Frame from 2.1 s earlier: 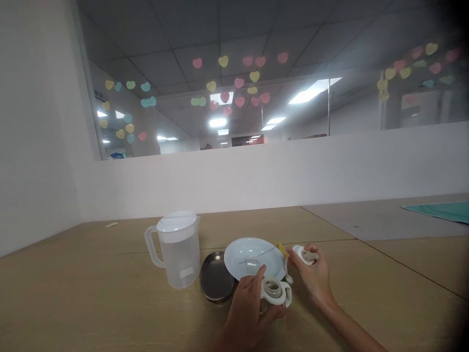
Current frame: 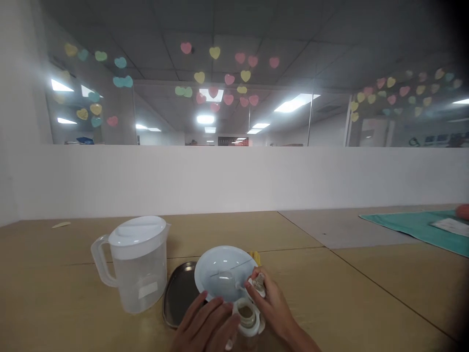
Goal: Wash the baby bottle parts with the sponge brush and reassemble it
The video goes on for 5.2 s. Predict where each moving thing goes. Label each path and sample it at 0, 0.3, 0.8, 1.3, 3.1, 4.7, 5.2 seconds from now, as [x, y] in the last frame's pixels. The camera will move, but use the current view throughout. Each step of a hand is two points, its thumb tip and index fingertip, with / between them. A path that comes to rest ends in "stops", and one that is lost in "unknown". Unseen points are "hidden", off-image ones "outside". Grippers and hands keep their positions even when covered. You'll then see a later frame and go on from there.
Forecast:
translucent plastic pitcher: [139, 264] [139, 264] [139, 264] [139, 264] [139, 264] hidden [148, 253]
baby bottle with white handles: hidden [243, 328] [244, 320] [244, 320] [244, 320] [241, 315] [240, 315]
white screw collar ring: [255, 283] [253, 293] [268, 284] [277, 293] [258, 282] [222, 308] [222, 308]
clear silicone nipple: [259, 281] [257, 285] [253, 292] hidden hidden hidden hidden
right hand: [250, 279]/[253, 281] [250, 267]/[251, 279] [273, 266]/[269, 275] [278, 270]/[278, 275] [255, 273]/[254, 270] [250, 296]/[241, 303] [250, 299]/[242, 306]

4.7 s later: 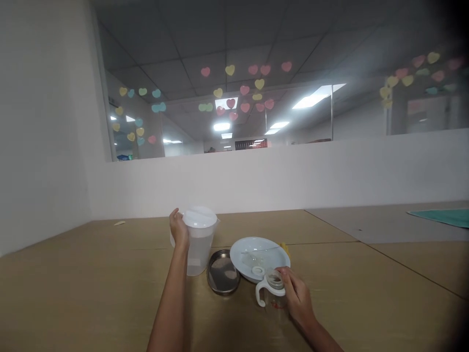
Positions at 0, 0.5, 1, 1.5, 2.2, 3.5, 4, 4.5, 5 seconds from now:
translucent plastic pitcher: hidden [197, 234] [229, 230] [220, 228] [196, 239] [189, 242] stops
yellow sponge brush with green handle: [286, 250] [286, 250] [286, 250] [286, 250] [286, 250] hidden [288, 256] [298, 251] [290, 242]

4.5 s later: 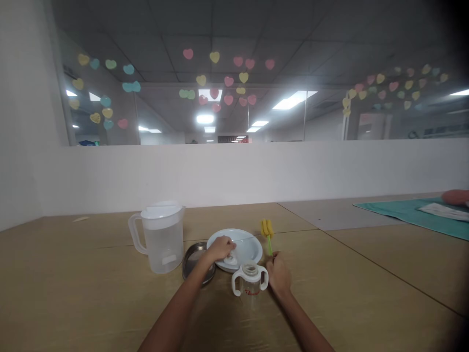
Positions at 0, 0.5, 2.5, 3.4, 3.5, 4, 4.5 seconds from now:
yellow sponge brush with green handle: [270, 240] [263, 232] [253, 236] [259, 235] [257, 238] [262, 234] [255, 242]
clear plastic bottle cap: hidden [226, 249] [226, 249] [232, 221] [232, 223] [210, 227] [207, 236]
small white valve piece with clear straw: hidden [226, 224] hidden hidden hidden [187, 269] [187, 269]
left hand: [235, 245]/[234, 250] [225, 224]/[229, 225] [219, 236]/[216, 237] [234, 219]/[233, 213] [235, 219]/[233, 211] [207, 236]/[215, 216] [209, 246]/[219, 235]
right hand: [273, 259]/[269, 257] [272, 254]/[269, 251] [273, 251]/[266, 243] [278, 249]/[272, 245] [276, 250]/[271, 248] [280, 249]/[274, 248] [274, 251]/[270, 252]

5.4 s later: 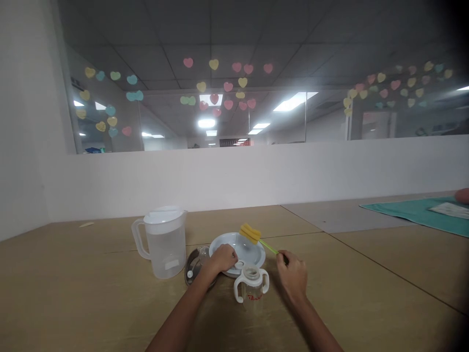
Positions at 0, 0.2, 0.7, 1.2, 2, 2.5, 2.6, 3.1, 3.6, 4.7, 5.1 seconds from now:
yellow sponge brush with green handle: [261, 242] [260, 242] [261, 242] [256, 244] [255, 247] [263, 240] [264, 239] [262, 241] [251, 249] [252, 248] [256, 243]
white screw collar ring: [240, 265] [240, 265] [240, 265] [240, 265] [240, 265] [240, 265] [239, 258] [239, 257] [223, 232] [202, 270] [204, 271]
clear silicone nipple: hidden hidden [232, 243] [230, 228] [202, 276] hidden hidden hidden hidden hidden hidden
left hand: [236, 258]/[237, 260] [234, 257]/[237, 257] [233, 244]/[235, 243] [228, 227]/[229, 220] [202, 265]/[207, 263] [237, 254]/[241, 250] [242, 260]/[245, 256] [242, 261]/[240, 257] [226, 235]/[225, 233] [206, 271]/[207, 264] [233, 277]/[235, 252]
right hand: [281, 253]/[275, 254] [281, 253]/[275, 254] [280, 254]/[274, 254] [277, 255]/[270, 254] [276, 256]/[270, 257] [283, 255]/[276, 258] [283, 254]/[277, 259] [281, 254]/[275, 258] [273, 258]/[268, 257] [273, 258]/[269, 258] [276, 255]/[273, 255]

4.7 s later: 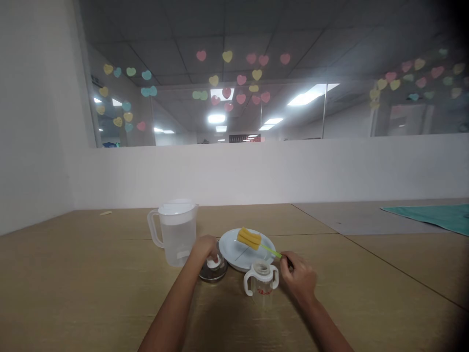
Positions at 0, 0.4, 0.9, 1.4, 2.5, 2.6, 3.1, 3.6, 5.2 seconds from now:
baby bottle with white handles: [262, 280] [262, 280] [267, 285] [236, 230] [248, 232] [264, 247] [273, 277] stops
yellow sponge brush with green handle: [262, 245] [269, 241] [276, 234] [273, 238] [282, 243] [282, 249] [276, 247] [279, 262] [279, 262]
left hand: [217, 264]/[217, 257] [243, 271]/[246, 248] [268, 288]/[274, 265] [243, 237]/[248, 217] [252, 240]/[253, 218] [270, 256]/[272, 233] [282, 296]/[284, 258] [252, 254]/[248, 259] [245, 235]/[249, 234]
right hand: [284, 256]/[280, 256] [288, 254]/[284, 253] [295, 253]/[290, 250] [284, 251]/[280, 249] [295, 260]/[292, 265] [291, 264]/[289, 269] [288, 266]/[286, 270] [288, 256]/[285, 260] [297, 240]/[294, 247]

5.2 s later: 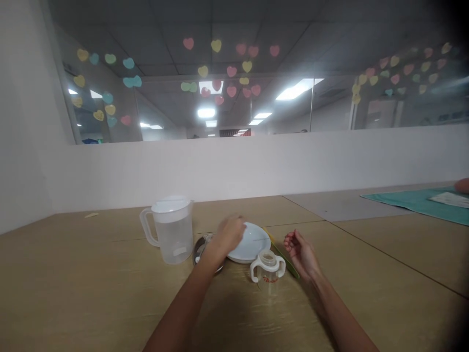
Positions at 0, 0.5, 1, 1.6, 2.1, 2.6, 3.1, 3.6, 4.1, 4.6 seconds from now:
small white valve piece with clear straw: [198, 259] [206, 243] [214, 228] [250, 229] [248, 226] [248, 227] [249, 228] [257, 228] [259, 231] [261, 231]

